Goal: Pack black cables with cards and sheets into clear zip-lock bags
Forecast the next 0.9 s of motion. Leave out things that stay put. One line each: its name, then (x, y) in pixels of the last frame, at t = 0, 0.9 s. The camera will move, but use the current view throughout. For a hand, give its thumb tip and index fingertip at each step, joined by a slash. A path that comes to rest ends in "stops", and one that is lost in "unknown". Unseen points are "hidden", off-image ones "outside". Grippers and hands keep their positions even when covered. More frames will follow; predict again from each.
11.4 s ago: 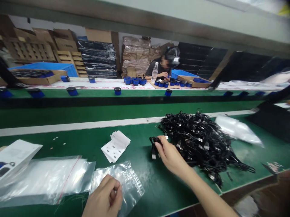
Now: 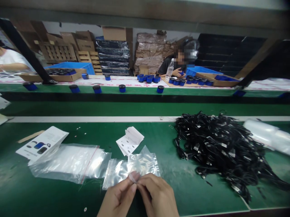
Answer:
small clear zip-lock bag: (140, 168) (133, 185)
right hand: (142, 183)/(136, 190) (142, 193)/(137, 197)

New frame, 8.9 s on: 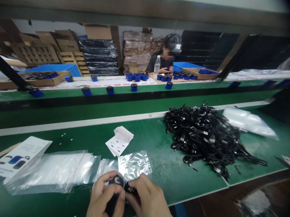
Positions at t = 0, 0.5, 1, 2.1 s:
small clear zip-lock bag: (116, 192) (119, 199) (120, 198) (127, 202)
coiled black cable: (125, 187) (113, 193) (114, 198) (124, 205)
printed product card: hidden hidden (124, 210) (133, 210)
right hand: (130, 191)/(126, 188) (127, 200)/(128, 195) (132, 192)/(131, 184) (132, 188)/(132, 193)

